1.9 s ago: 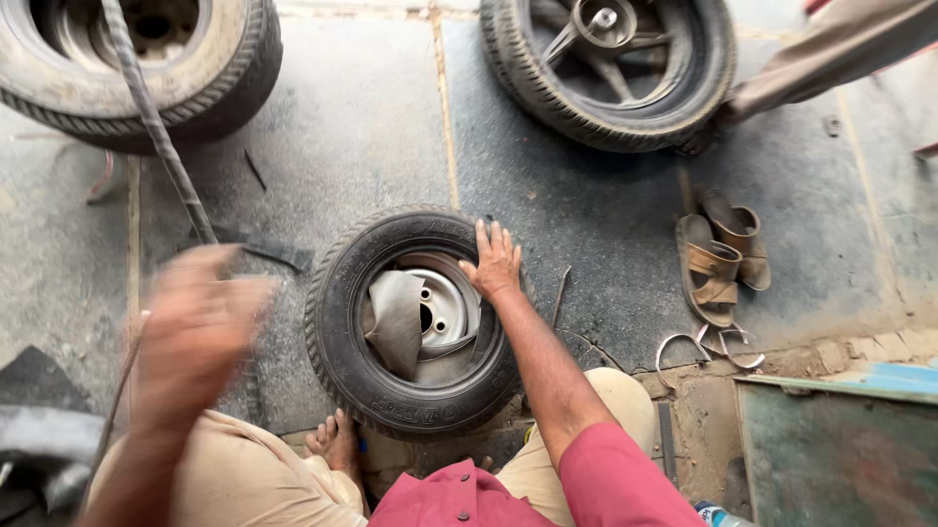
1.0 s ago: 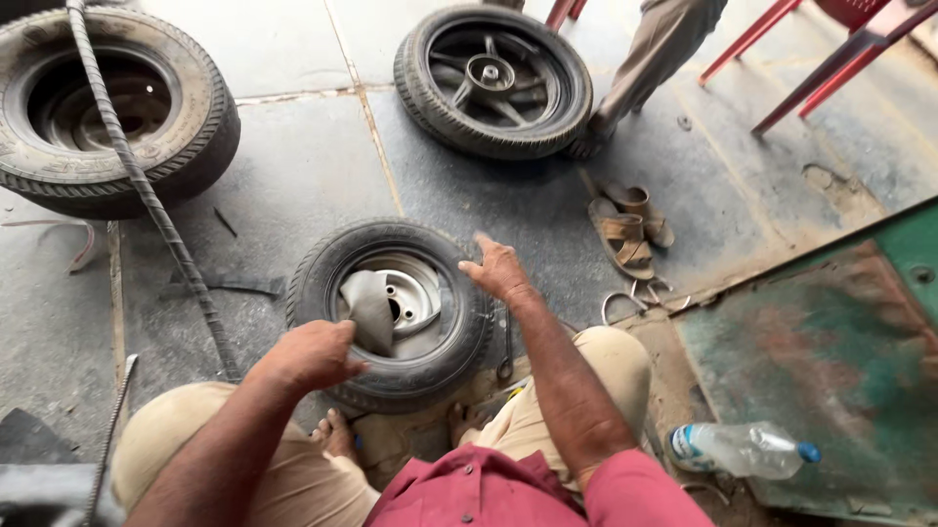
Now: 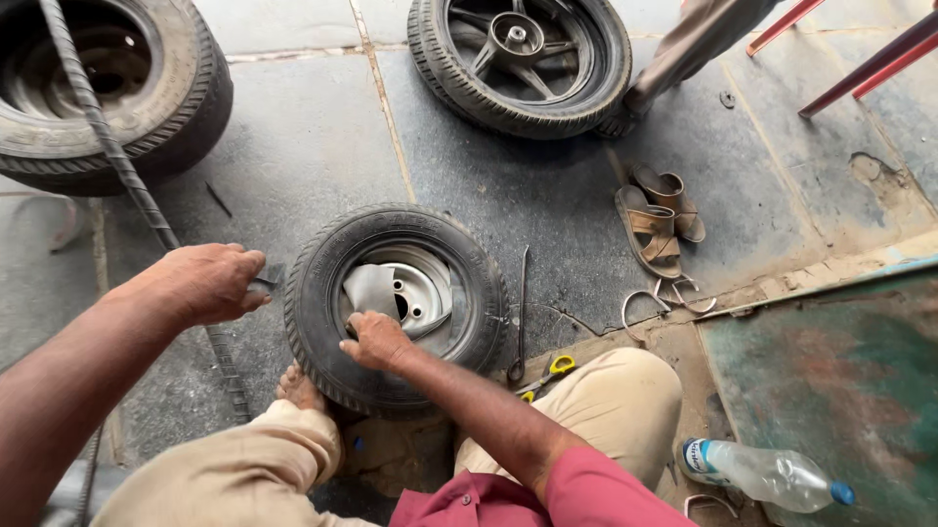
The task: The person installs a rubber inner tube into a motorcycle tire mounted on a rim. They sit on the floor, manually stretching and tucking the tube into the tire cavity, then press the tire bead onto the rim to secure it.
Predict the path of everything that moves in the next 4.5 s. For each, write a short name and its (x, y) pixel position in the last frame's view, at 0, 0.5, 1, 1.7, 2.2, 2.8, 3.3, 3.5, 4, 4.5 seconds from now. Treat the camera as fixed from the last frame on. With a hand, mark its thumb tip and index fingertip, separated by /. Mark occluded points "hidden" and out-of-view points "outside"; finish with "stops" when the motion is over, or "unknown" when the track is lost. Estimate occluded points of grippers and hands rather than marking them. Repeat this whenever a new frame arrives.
small black tire on silver rim: (397, 307) (408, 294) (398, 313) (387, 329) (384, 320) (392, 332) (386, 309) (386, 306) (379, 301) (374, 296)
grey rubber inner tube: (372, 300) (390, 292) (374, 307) (365, 334) (357, 328) (384, 357) (377, 340) (376, 336) (380, 341) (370, 334)
left hand: (267, 301)/(249, 280) (360, 365)/(360, 342) (375, 395)/(376, 351) (362, 427)/(351, 385) (357, 426)/(352, 390) (362, 437)/(357, 407) (365, 417)/(364, 393) (367, 414)/(365, 387) (366, 413)/(362, 388) (362, 415)/(356, 384)
right hand: (341, 345)/(352, 324) (363, 373)/(383, 354) (392, 374)/(394, 363) (390, 320)/(401, 305) (359, 336)/(367, 313) (365, 366)/(371, 348) (368, 362)/(369, 333) (373, 348)/(368, 322) (358, 352)/(356, 339) (350, 333)/(346, 326)

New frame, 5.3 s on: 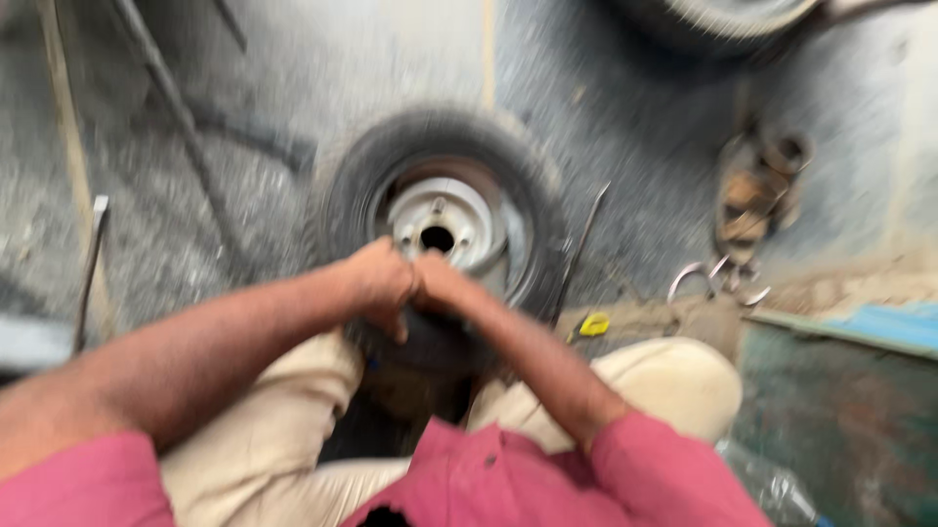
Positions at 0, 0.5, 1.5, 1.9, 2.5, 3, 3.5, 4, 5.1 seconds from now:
small black tire on silver rim: (437, 234) (433, 257) (458, 249) (453, 242) (439, 246) (440, 260) (446, 255) stops
grey rubber inner tube: (440, 285) (433, 297) (446, 292) (443, 298) (441, 307) (429, 317) (422, 310) (427, 314) (428, 304)
left hand: (393, 346)/(392, 305) (392, 366)/(384, 321) (404, 321)/(395, 275) (412, 328)/(384, 274) (381, 364)/(404, 316) (368, 355)/(389, 295) (391, 336)/(392, 283) (412, 339)/(379, 290) (400, 314)/(393, 278)
right hand: (405, 296)/(408, 286) (397, 261)/(397, 235) (420, 293)/(417, 273) (417, 301)/(412, 291) (449, 301)/(468, 279) (439, 305)/(463, 304) (419, 301)/(417, 304) (424, 266)/(415, 244) (415, 294)/(419, 288)

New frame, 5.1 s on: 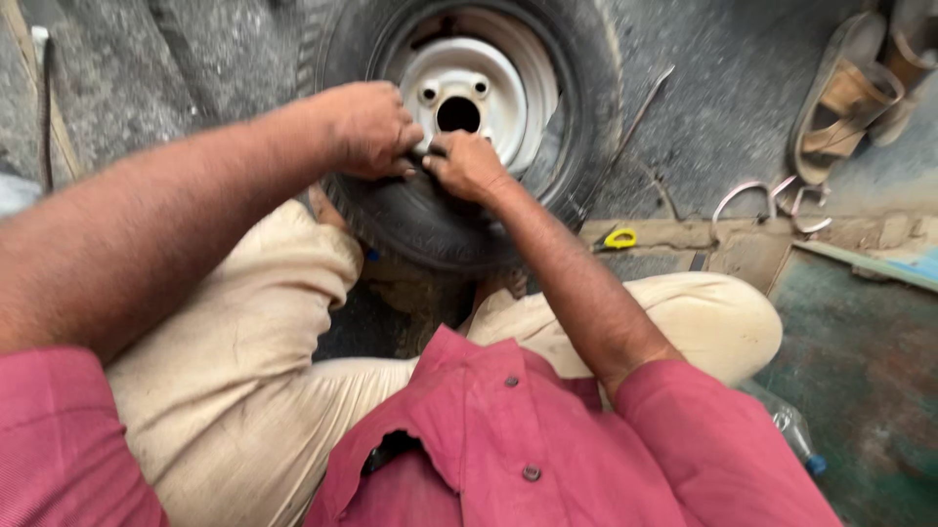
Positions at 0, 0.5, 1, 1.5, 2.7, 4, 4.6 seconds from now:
small black tire on silver rim: (462, 114) (466, 101) (459, 128) (463, 125) (464, 129) (459, 141) (451, 136)
grey rubber inner tube: (440, 179) (440, 176) (444, 200) (454, 198) (432, 188) (431, 203) (421, 196)
left hand: (407, 188)/(400, 142) (420, 216)/(370, 169) (417, 227)/(370, 179) (431, 203)/(401, 158) (342, 238)/(383, 172) (389, 155)/(372, 121) (324, 57)/(308, 87)
right hand: (425, 165)/(430, 158) (428, 153)/(428, 136) (415, 138)/(398, 93) (522, 37)/(523, 12) (472, 176)/(494, 158) (441, 193)/(454, 170) (395, 119)/(409, 64)

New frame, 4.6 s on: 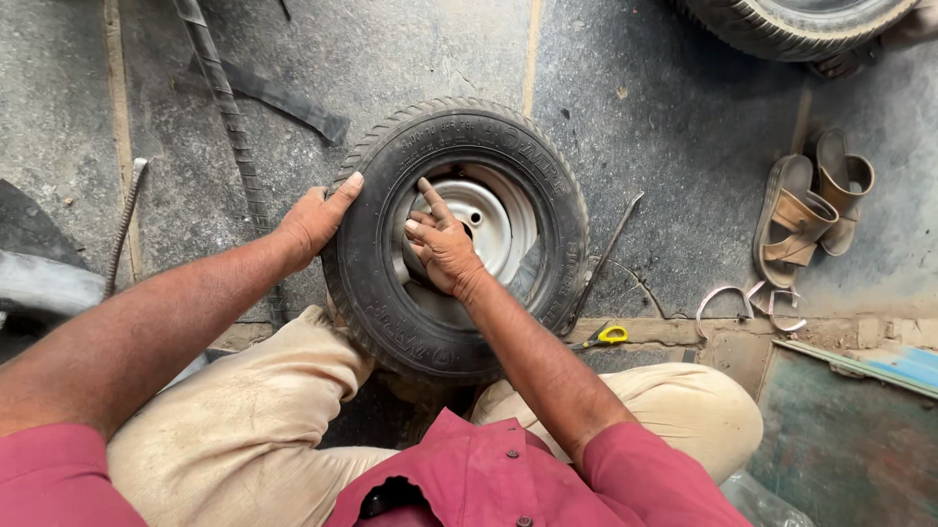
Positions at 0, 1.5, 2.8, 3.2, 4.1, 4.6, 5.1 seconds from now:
small black tire on silver rim: (456, 240) (445, 238) (454, 236) (453, 231) (447, 220) stops
grey rubber inner tube: (428, 290) (445, 294) (433, 284) (444, 277) (427, 258) (423, 247) (426, 204)
left hand: (357, 179)/(340, 199) (404, 334)/(403, 282) (423, 312)/(415, 261) (423, 323)/(405, 283) (407, 340)/(428, 292) (404, 340)/(412, 307) (431, 307)/(425, 264)
right hand: (409, 226)/(424, 184) (486, 272)/(504, 256) (444, 292)/(439, 286) (482, 299)/(478, 285) (452, 312)/(455, 309) (454, 290)/(448, 265) (452, 305)/(426, 302)

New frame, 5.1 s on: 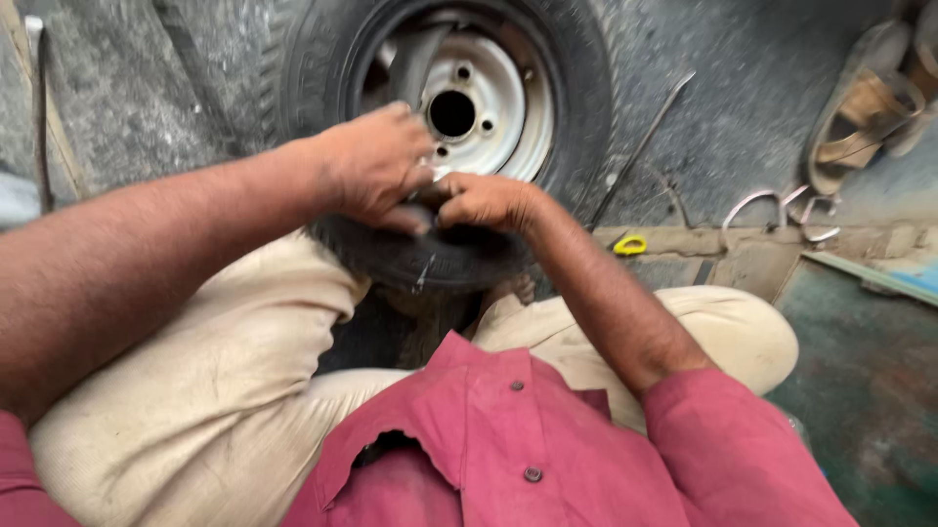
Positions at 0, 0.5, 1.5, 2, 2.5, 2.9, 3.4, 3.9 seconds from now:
small black tire on silver rim: (443, 117) (436, 130) (434, 116) (436, 117) (438, 122) (438, 123) (428, 129) (432, 142)
grey rubber inner tube: (407, 95) (413, 194) (403, 164) (406, 180) (407, 178) (404, 181) (427, 207) (394, 188)
left hand: (420, 232)/(410, 176) (408, 234)/(364, 187) (410, 259)/(382, 192) (407, 247)/(362, 188) (411, 247)/(383, 174) (410, 236)/(365, 175) (413, 215)/(375, 173) outside/(324, 52)
right hand: (444, 226)/(413, 221) (449, 211)/(420, 189) (424, 227)/(401, 213) (426, 211)/(414, 195) (423, 202)/(406, 192) (423, 199)/(406, 197) (449, 122)/(433, 63) (419, 135)/(411, 60)

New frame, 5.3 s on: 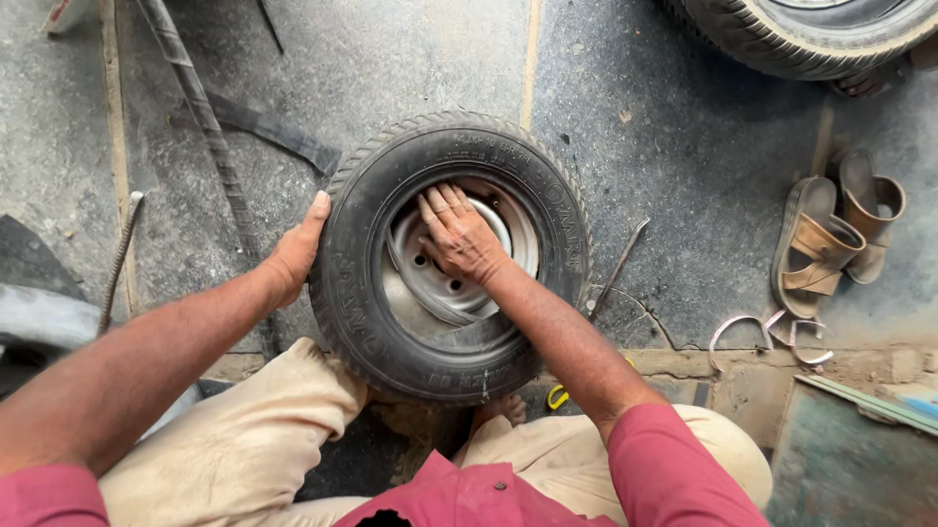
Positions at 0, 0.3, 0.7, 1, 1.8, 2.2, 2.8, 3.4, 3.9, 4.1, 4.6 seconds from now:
small black tire on silver rim: (450, 258) (447, 261) (460, 261) (460, 237) (455, 228) (451, 235) (444, 222) (447, 224) (449, 227) (456, 229) (443, 229)
grey rubber inner tube: (422, 297) (417, 294) (432, 296) (478, 299) (453, 300) (451, 305) (435, 293) (448, 292) (446, 300) (453, 311) (445, 312)
left hand: (320, 197)/(335, 226) (317, 201)/(338, 238) (336, 219)/(324, 246) (388, 293)/(394, 238) (414, 343)/(386, 283) (416, 344)/(389, 289) (408, 339)/(387, 276) (387, 345)/(383, 285) (392, 359)/(389, 299) (396, 357)/(398, 285) (380, 361)/(379, 306)
right hand: (423, 244)/(424, 196) (415, 244)/(413, 197) (412, 232)/(407, 194) (414, 277)/(415, 245) (414, 302)/(400, 300) (408, 295)/(397, 294) (405, 252)/(392, 225) (418, 280)/(401, 252) (420, 307)/(407, 304) (416, 308)/(402, 296) (410, 310)/(399, 304)

